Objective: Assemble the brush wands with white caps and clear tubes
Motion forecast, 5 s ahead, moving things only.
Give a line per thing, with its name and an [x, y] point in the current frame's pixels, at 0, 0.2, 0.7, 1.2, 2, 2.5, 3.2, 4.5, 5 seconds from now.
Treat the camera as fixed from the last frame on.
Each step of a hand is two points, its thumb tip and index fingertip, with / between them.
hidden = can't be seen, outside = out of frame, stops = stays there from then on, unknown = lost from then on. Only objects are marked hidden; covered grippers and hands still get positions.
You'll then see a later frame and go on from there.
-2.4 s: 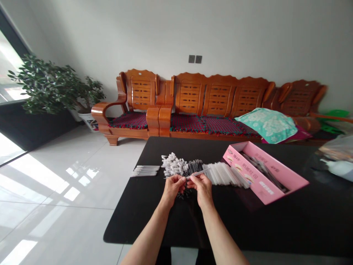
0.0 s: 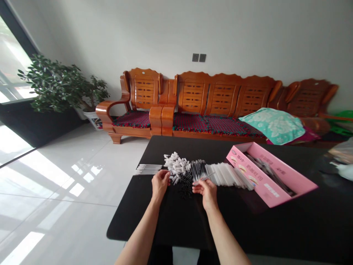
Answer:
clear plastic tube: [203, 180] [201, 182] [202, 184] [193, 175] [180, 179] [180, 181] [178, 180] [138, 174] [143, 175]
left hand: [172, 173]/[172, 174] [169, 173]/[170, 172] [175, 173]/[177, 172] [174, 171]/[175, 170] [172, 170]/[173, 169] [175, 169]/[176, 171] [172, 169]/[172, 170] [147, 173]/[145, 170] [147, 173]/[147, 169]
right hand: [198, 179]/[199, 181] [198, 181]/[199, 183] [199, 183]/[199, 185] [196, 182]/[192, 183] [186, 184]/[182, 186] [185, 184]/[181, 185] [182, 183]/[180, 189] [198, 182]/[195, 185] [209, 182]/[207, 183]

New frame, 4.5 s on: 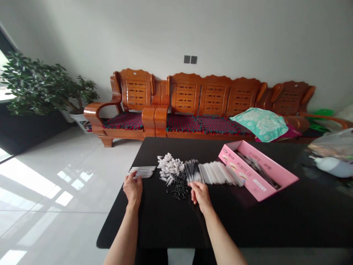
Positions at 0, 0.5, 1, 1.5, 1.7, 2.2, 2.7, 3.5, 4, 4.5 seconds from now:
clear plastic tube: [130, 177] [135, 178] stops
clear plastic tube: hidden hidden [202, 173] [200, 176] [199, 179] [204, 176] [204, 180] [205, 178] [210, 172] [210, 171]
thin black wand insert: hidden hidden hidden hidden hidden hidden [193, 175] [181, 179] [188, 180] [188, 181]
left hand: [139, 175]/[138, 172] [140, 176]/[139, 172] [140, 177]/[140, 172] [140, 176]/[141, 171] [156, 174]/[157, 171] [192, 178]/[191, 178] [191, 177]/[191, 177] [180, 181]/[180, 179] [177, 186]/[178, 186] [178, 186]/[179, 186]
right hand: [191, 182]/[188, 185] [201, 181]/[200, 182] [203, 179]/[204, 178] [199, 179]/[200, 184] [199, 181]/[199, 185] [203, 182]/[203, 178] [203, 183]/[203, 182] [200, 181]/[202, 180] [204, 173]/[205, 173] [203, 173]/[204, 174]

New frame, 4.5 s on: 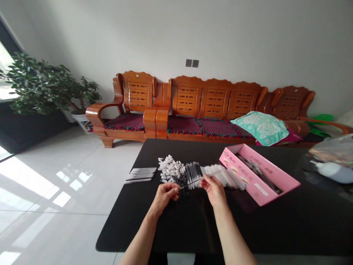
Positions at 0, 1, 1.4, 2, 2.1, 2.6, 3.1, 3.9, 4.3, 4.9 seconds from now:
clear plastic tube: [212, 174] [208, 178] [193, 181] [197, 183] [197, 183] [197, 184] [197, 182] [194, 176] stops
small black tip: hidden hidden hidden hidden hidden [173, 182] [178, 181] [181, 184] stops
left hand: [179, 189]/[180, 189] [180, 187]/[180, 187] [185, 186]/[183, 183] [173, 184]/[175, 184] [173, 185]/[176, 183] [175, 181]/[174, 181] [178, 182]/[178, 179] [182, 185]/[181, 183] stops
right hand: [205, 176]/[205, 177] [200, 178]/[201, 179] [188, 184]/[187, 185] [192, 184]/[192, 185] [192, 184]/[192, 185] [192, 185]/[191, 186] [193, 184]/[193, 184] [188, 179]/[188, 179] stops

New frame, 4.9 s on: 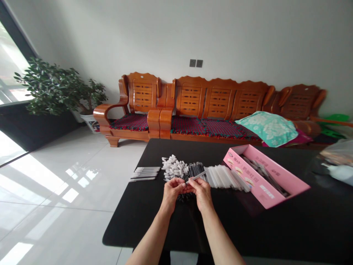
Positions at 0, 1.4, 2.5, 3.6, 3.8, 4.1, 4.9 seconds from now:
clear plastic tube: [197, 177] [197, 177] [197, 177] [194, 179] [191, 180] [190, 180] [179, 183]
left hand: [186, 183]/[184, 183] [188, 183]/[186, 185] [188, 182]/[186, 188] [173, 169]/[171, 170] [172, 169]/[171, 170] [174, 171]/[172, 171] [170, 166]/[171, 166]
right hand: [190, 179]/[189, 180] [190, 178]/[190, 180] [190, 179]/[190, 181] [188, 186]/[188, 189] [187, 187]/[187, 191] [185, 187]/[186, 191] [182, 187]/[179, 193]

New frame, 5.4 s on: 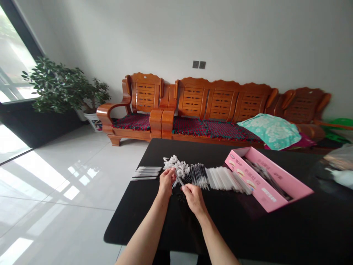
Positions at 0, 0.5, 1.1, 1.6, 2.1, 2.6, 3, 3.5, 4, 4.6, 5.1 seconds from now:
clear plastic tube: [181, 183] [182, 182] [158, 175] [142, 182] [146, 178] stops
clear plastic tube: hidden hidden hidden hidden hidden hidden hidden [212, 171] [207, 182] [208, 181] [216, 168]
left hand: [176, 168]/[176, 168] [177, 169]/[179, 169] [147, 168]/[147, 167] [131, 177]/[130, 176] [146, 180]/[146, 174] [152, 178]/[152, 172] [154, 179]/[155, 174] [155, 179]/[157, 174] [189, 181]/[191, 182] [192, 179]/[192, 181] [184, 183]/[184, 182]
right hand: [183, 185]/[183, 195] [184, 183]/[183, 191] [190, 182]/[188, 190] [195, 184]/[192, 189] [195, 185]/[192, 190] [216, 182]/[215, 182] [224, 181]/[226, 181] [214, 178]/[214, 183] [206, 184]/[206, 187] [206, 185]/[206, 184] [209, 171]/[209, 171]

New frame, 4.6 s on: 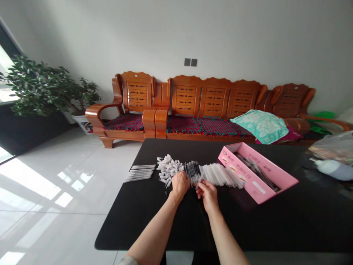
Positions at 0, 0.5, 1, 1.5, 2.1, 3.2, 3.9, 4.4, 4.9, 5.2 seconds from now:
clear plastic tube: [201, 178] [208, 165] [206, 164] [206, 167] [189, 174] [194, 179] [194, 178] [193, 177] [191, 175] [191, 175]
small black tip: hidden hidden hidden hidden hidden [171, 184] [175, 180] [178, 181] stops
left hand: [186, 177]/[186, 179] [177, 182]/[177, 181] [176, 184]/[176, 184] [179, 183]/[178, 184] [188, 182]/[184, 179] [171, 184]/[173, 183] [176, 179]/[175, 178] [178, 180]/[177, 179] stops
right hand: [199, 183]/[199, 182] [201, 168]/[202, 169] [200, 167]/[200, 167] [200, 169]/[200, 171] [188, 176]/[188, 177] [193, 181]/[192, 181] [193, 181]/[192, 182] [190, 178]/[190, 178] [188, 176]/[189, 178] [187, 176]/[188, 178]

